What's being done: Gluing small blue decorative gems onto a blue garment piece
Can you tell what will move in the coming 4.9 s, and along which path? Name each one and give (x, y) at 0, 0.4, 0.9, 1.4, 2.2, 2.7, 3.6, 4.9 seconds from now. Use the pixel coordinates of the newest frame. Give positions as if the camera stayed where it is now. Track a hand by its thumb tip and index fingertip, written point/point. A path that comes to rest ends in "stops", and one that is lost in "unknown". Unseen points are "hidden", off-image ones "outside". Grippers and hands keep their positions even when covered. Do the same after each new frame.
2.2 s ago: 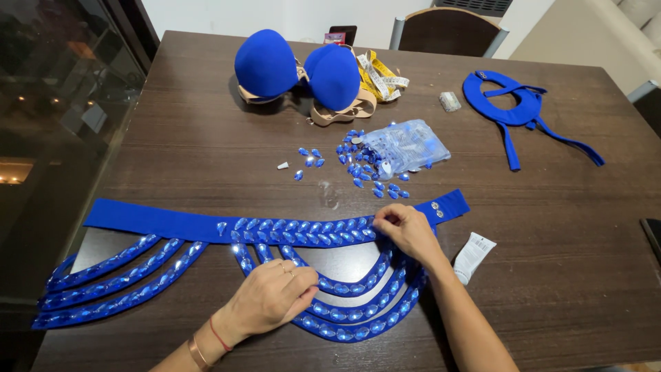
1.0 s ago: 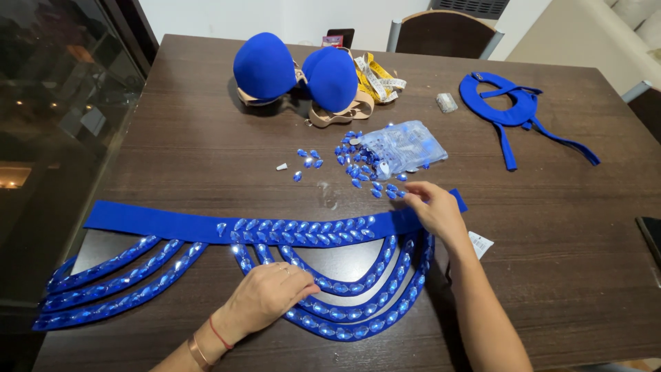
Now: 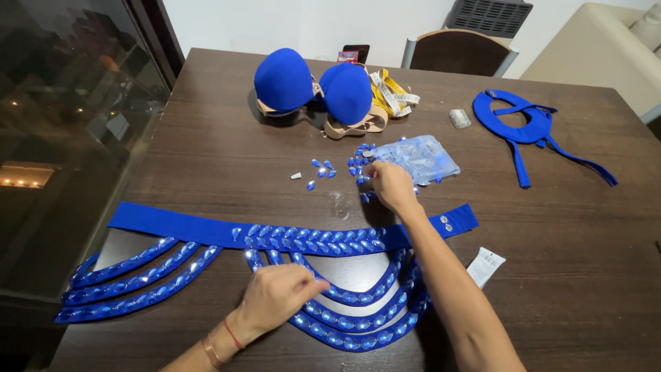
glue tube: (483, 269) (483, 269) (483, 269) (476, 269) (466, 267) (459, 279) (451, 292) (477, 286)
blue teardrop gem: (369, 174) (358, 308) (364, 322) (360, 322) (389, 273) stops
left hand: (326, 285)/(308, 291) (354, 316)/(361, 307) (362, 329)/(368, 320) (359, 330)/(360, 316) (386, 280)/(388, 270) (389, 284)/(392, 272) (388, 285)/(393, 274) (386, 284)/(388, 270)
right hand: (377, 181)/(368, 175) (371, 323)/(367, 322) (371, 350)/(385, 322) (456, 269)/(508, 244) (464, 271)/(455, 252) (454, 274)/(449, 261) (448, 283)/(439, 272) (478, 275)/(479, 267)

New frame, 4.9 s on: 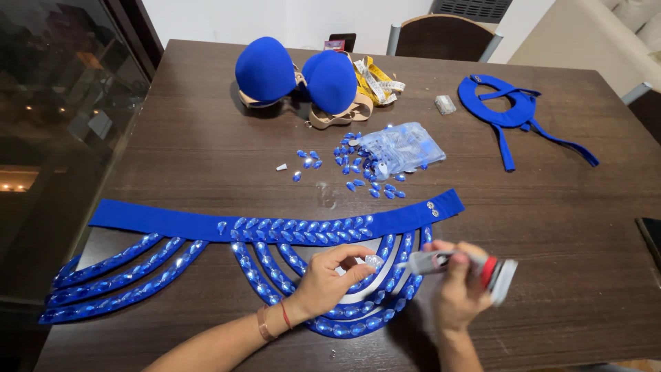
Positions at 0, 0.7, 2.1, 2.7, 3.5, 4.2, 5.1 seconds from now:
glue tube: (460, 268) (459, 254) (459, 254) (459, 254) (459, 254) (459, 254) (467, 260)
blue teardrop gem: (373, 261) (385, 290) (374, 230) stops
left hand: (372, 269)/(373, 256) (386, 298)/(385, 285) (358, 277)/(353, 257) (358, 274)/(352, 255) (354, 269)/(350, 254) (350, 261)/(345, 250) (381, 240)/(372, 238)
right hand: (461, 256)/(462, 249) (432, 268)/(430, 263) (376, 233)/(380, 230) (375, 236)/(382, 232) (380, 230)/(376, 229) (438, 228)/(451, 215) (454, 266)/(487, 237)

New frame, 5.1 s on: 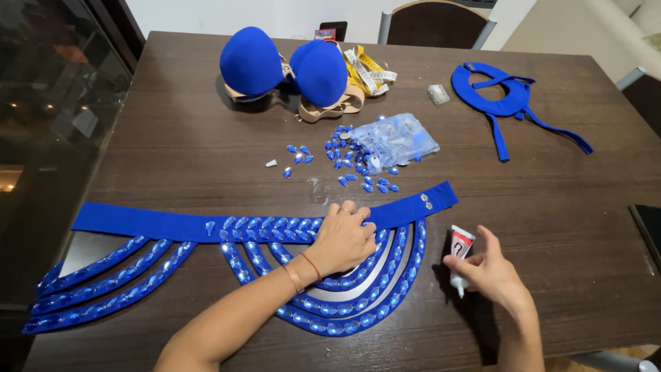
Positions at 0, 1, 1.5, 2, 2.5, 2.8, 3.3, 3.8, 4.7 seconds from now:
glue tube: (460, 256) (480, 227) (469, 235) (468, 234) (469, 237) (445, 243) (426, 233) (452, 241) (426, 261)
blue teardrop gem: hidden hidden hidden hidden hidden (412, 245) (394, 241) (379, 237) (372, 249)
left hand: (373, 236)/(364, 233) (353, 169)/(350, 165) (370, 165)/(364, 160) (363, 156)/(363, 161) (391, 185)/(395, 188) (408, 252)/(412, 245) (392, 257)/(399, 239) (373, 243)/(380, 215) (362, 255)/(371, 215)
right hand: (448, 259)/(481, 229) (476, 236)/(468, 223) (458, 239)/(456, 227) (461, 237)/(458, 227) (470, 237)/(467, 225) (452, 244)/(447, 230) (432, 231)/(423, 218) (443, 241)/(440, 227) (403, 245)/(406, 239)

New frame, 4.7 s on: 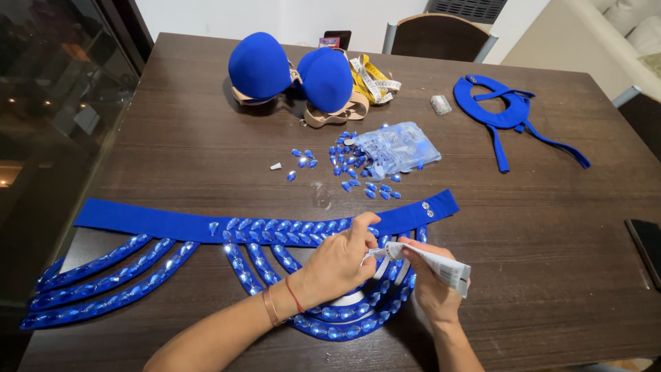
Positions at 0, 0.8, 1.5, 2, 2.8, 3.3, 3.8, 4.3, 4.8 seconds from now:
glue tube: (434, 265) (431, 268) (457, 248) (455, 272) stops
blue teardrop gem: (376, 253) (375, 253) (374, 248) (394, 263) (386, 218) (372, 219) stops
left hand: (366, 260)/(376, 220) (366, 259)/(375, 221) (366, 254)/(369, 217) (388, 270)/(378, 241) (352, 284)/(339, 264) (340, 289)/(330, 274) stops
right hand: (407, 251)/(410, 245) (407, 256)/(412, 250) (435, 243)/(459, 226) (449, 257)/(457, 241) (387, 226)/(389, 217) (374, 222)/(374, 220) (384, 210)/(381, 207) (374, 219)/(373, 216) (373, 178)/(372, 176)

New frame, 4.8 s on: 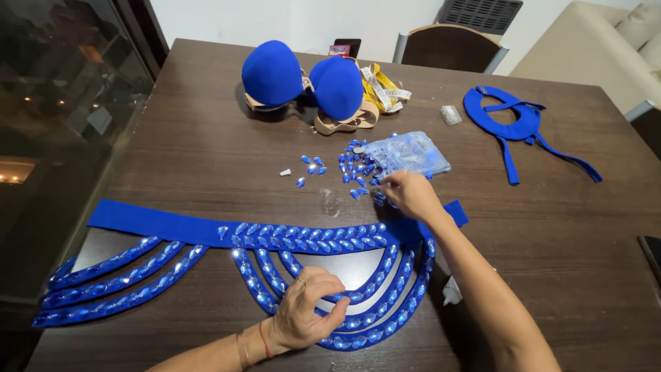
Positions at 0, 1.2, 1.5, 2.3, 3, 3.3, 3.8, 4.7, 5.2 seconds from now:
glue tube: (454, 289) (454, 289) (454, 289) (454, 289) (478, 283) (501, 258) (471, 258) (462, 261) (461, 265)
blue teardrop gem: (382, 186) (359, 245) (376, 299) (373, 309) (365, 298) (378, 283) (396, 264) stops
left hand: (346, 297)/(339, 287) (356, 258)/(356, 244) (379, 313)/(385, 292) (374, 318)/(370, 312) (363, 307)/(363, 298) (376, 292)/(375, 283) (394, 272)/(393, 259) stops
right hand: (382, 187)/(380, 185) (364, 253)/(365, 249) (380, 310)/(378, 301) (408, 311)/(424, 281) (479, 280)/(507, 246) (499, 263)/(502, 234) (518, 225)/(481, 251) (522, 230)/(471, 259) (525, 233)/(472, 266)

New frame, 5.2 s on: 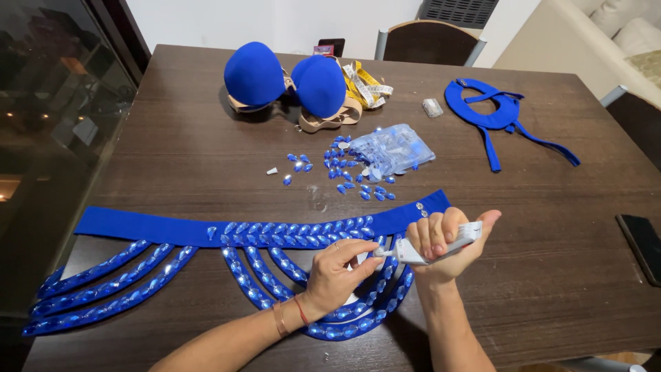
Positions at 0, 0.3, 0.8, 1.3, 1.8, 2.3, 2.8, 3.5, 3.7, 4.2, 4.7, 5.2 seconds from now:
glue tube: (436, 244) (438, 244) (465, 247) (447, 255) stops
blue teardrop gem: (379, 252) (379, 253) (370, 246) (374, 255) (380, 275) (384, 278) (375, 227) stops
left hand: (381, 261)/(376, 246) (381, 262)/(377, 248) (372, 255)/(368, 242) (373, 261)/(373, 253) (379, 283)/(380, 272) (381, 286)/(384, 271) outside/(400, 350) outside/(400, 360) outside/(400, 360) outside/(398, 359) (398, 361)/(393, 335) (329, 167)/(323, 168)
right hand: (497, 212)/(449, 246) (500, 213)/(451, 246) (494, 208)/(474, 221) (406, 264)/(422, 250) (379, 283)/(386, 268) (382, 284)/(388, 270) (386, 236)/(372, 222) (387, 238)/(371, 224) (388, 227)/(375, 215) (381, 229)/(375, 226) (393, 216)/(387, 210) (439, 273)/(451, 243)

